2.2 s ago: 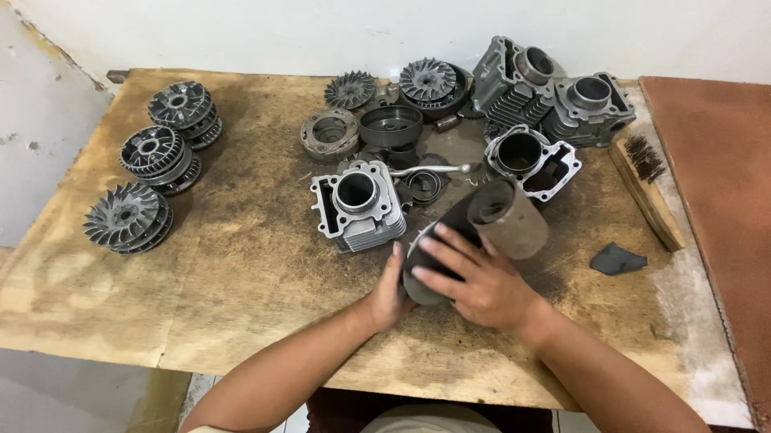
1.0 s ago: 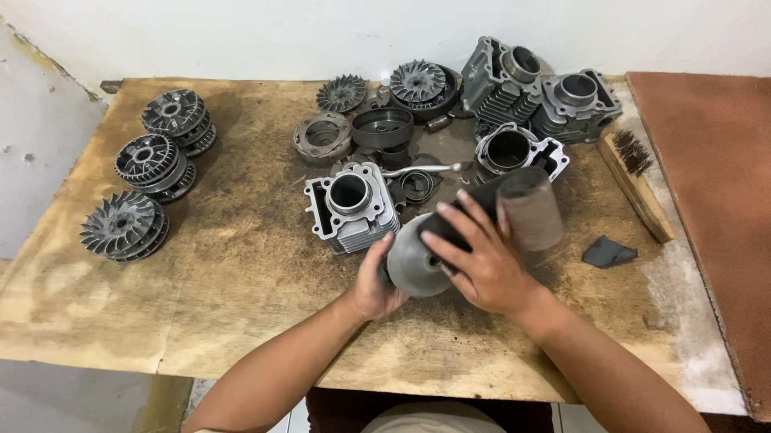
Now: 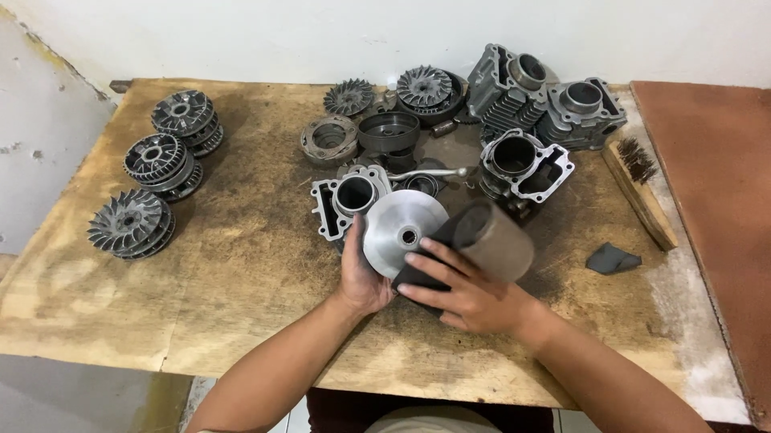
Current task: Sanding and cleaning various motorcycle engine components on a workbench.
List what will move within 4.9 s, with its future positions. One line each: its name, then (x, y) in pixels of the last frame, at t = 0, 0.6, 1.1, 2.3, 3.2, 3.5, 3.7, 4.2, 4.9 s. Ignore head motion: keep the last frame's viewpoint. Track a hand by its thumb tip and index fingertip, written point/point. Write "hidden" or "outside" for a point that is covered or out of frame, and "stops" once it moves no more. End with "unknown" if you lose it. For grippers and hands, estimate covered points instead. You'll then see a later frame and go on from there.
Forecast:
finned metal pulley disc: (406, 235) (413, 235) (409, 241) (422, 256) (405, 239) (409, 241) (406, 239) (416, 250) (419, 256)
roll of sandpaper: (485, 245) (475, 250) (500, 224) (526, 218) (535, 229) (540, 244) stops
left hand: (346, 206)/(402, 212) (373, 225)/(425, 220) (358, 219)/(411, 212) (385, 222)/(431, 221) (358, 213)/(393, 210) (367, 216)/(401, 212) (359, 218)/(396, 207) (382, 227)/(427, 222) (433, 285)/(440, 228)
right hand: (437, 314)/(403, 292) (421, 312)/(393, 287) (434, 281)/(413, 256) (444, 269)/(427, 240) (436, 271)/(428, 232) (427, 277)/(424, 229) (432, 282)/(429, 230) (431, 284)/(426, 232) (441, 277)/(435, 233)

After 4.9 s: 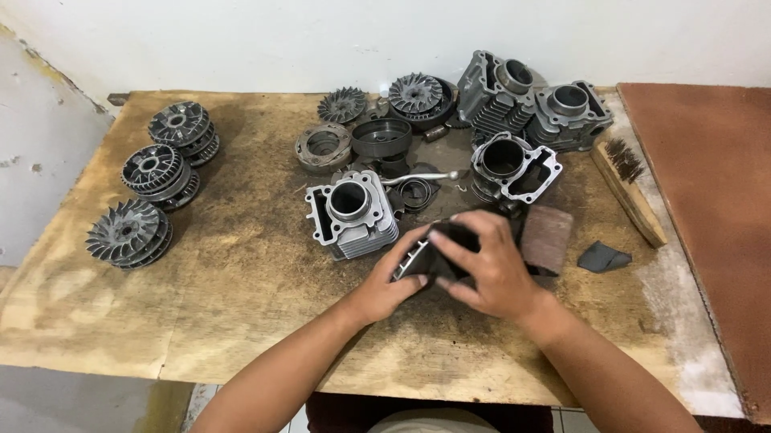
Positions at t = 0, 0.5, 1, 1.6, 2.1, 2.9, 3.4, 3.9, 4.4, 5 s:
finned metal pulley disc: (413, 257) (418, 259) (412, 262) (416, 269) (422, 265) (416, 268) (418, 265) (419, 276) (425, 273) (427, 274)
roll of sandpaper: (536, 241) (528, 240) (509, 215) (495, 219) (507, 201) (485, 204) (500, 205) (498, 208) (517, 202) (521, 199)
left hand: (427, 286)/(433, 229) (421, 288)/(442, 232) (417, 282)/(434, 231) (426, 286)/(441, 238) (432, 282)/(442, 236) (427, 281)/(435, 238) (430, 273)/(434, 241) (434, 278)/(438, 249) (440, 277)/(439, 254) (439, 280)/(440, 260)
right hand: (435, 278)/(428, 235) (450, 300)/(420, 275) (460, 268)/(429, 257) (460, 267)/(430, 256) (469, 261)/(438, 254) (459, 270)/(426, 269) (471, 270)/(435, 256) (460, 293)/(429, 278) (477, 291)/(444, 271) (473, 280)/(446, 264)

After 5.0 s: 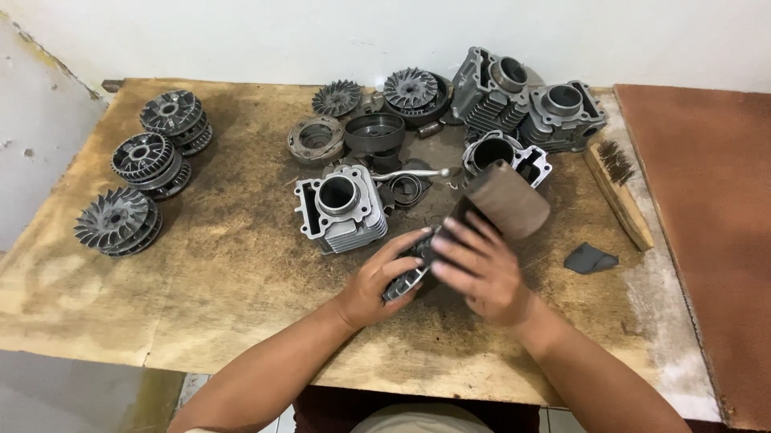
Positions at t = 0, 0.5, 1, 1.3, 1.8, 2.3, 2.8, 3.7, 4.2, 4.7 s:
roll of sandpaper: (502, 202) (486, 204) (489, 197) (481, 192) (456, 225) (454, 216) (479, 186) (476, 225) (490, 198) (494, 224)
left hand: (421, 280)/(423, 261) (424, 287)/(424, 269) (419, 288)/(416, 270) (421, 285)/(416, 268) (418, 285)/(412, 269) (422, 299)/(413, 285) (424, 285)/(419, 269) (424, 266)/(427, 239) (424, 269)/(430, 240) (422, 270)/(422, 246)
right hand: (452, 281)/(427, 265) (461, 271)/(434, 261) (461, 273)/(437, 266) (469, 253)/(449, 238) (450, 245)/(442, 219) (436, 256)/(432, 222) (462, 262)/(453, 254) (433, 300)/(404, 285) (444, 266)/(419, 253) (442, 263)/(429, 264)

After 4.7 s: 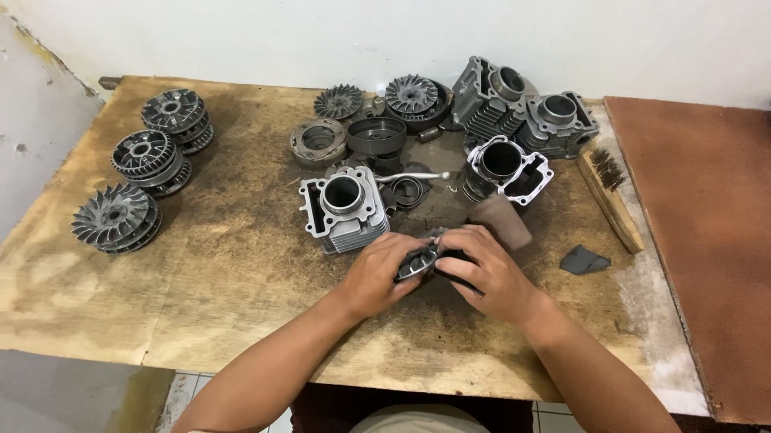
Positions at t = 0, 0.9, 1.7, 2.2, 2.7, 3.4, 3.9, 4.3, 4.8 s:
roll of sandpaper: (496, 225) (516, 241) (515, 220) (494, 208) (500, 205) (498, 209) (491, 208) (495, 201) (521, 200)
left hand: (423, 270)/(424, 246) (361, 216)/(422, 220) (405, 268)/(442, 240) (421, 278)/(441, 244) (425, 285)/(442, 246) (421, 284)/(436, 244) (423, 297)/(433, 239) (423, 300)/(440, 242) (371, 228)/(422, 229)
right hand: (444, 263)/(433, 263) (449, 289)/(445, 283) (458, 247)/(444, 241) (451, 268)/(428, 259) (452, 278)/(430, 268) (456, 262)/(428, 243) (448, 257)/(424, 245) (461, 238)/(437, 228) (476, 230)/(454, 210)

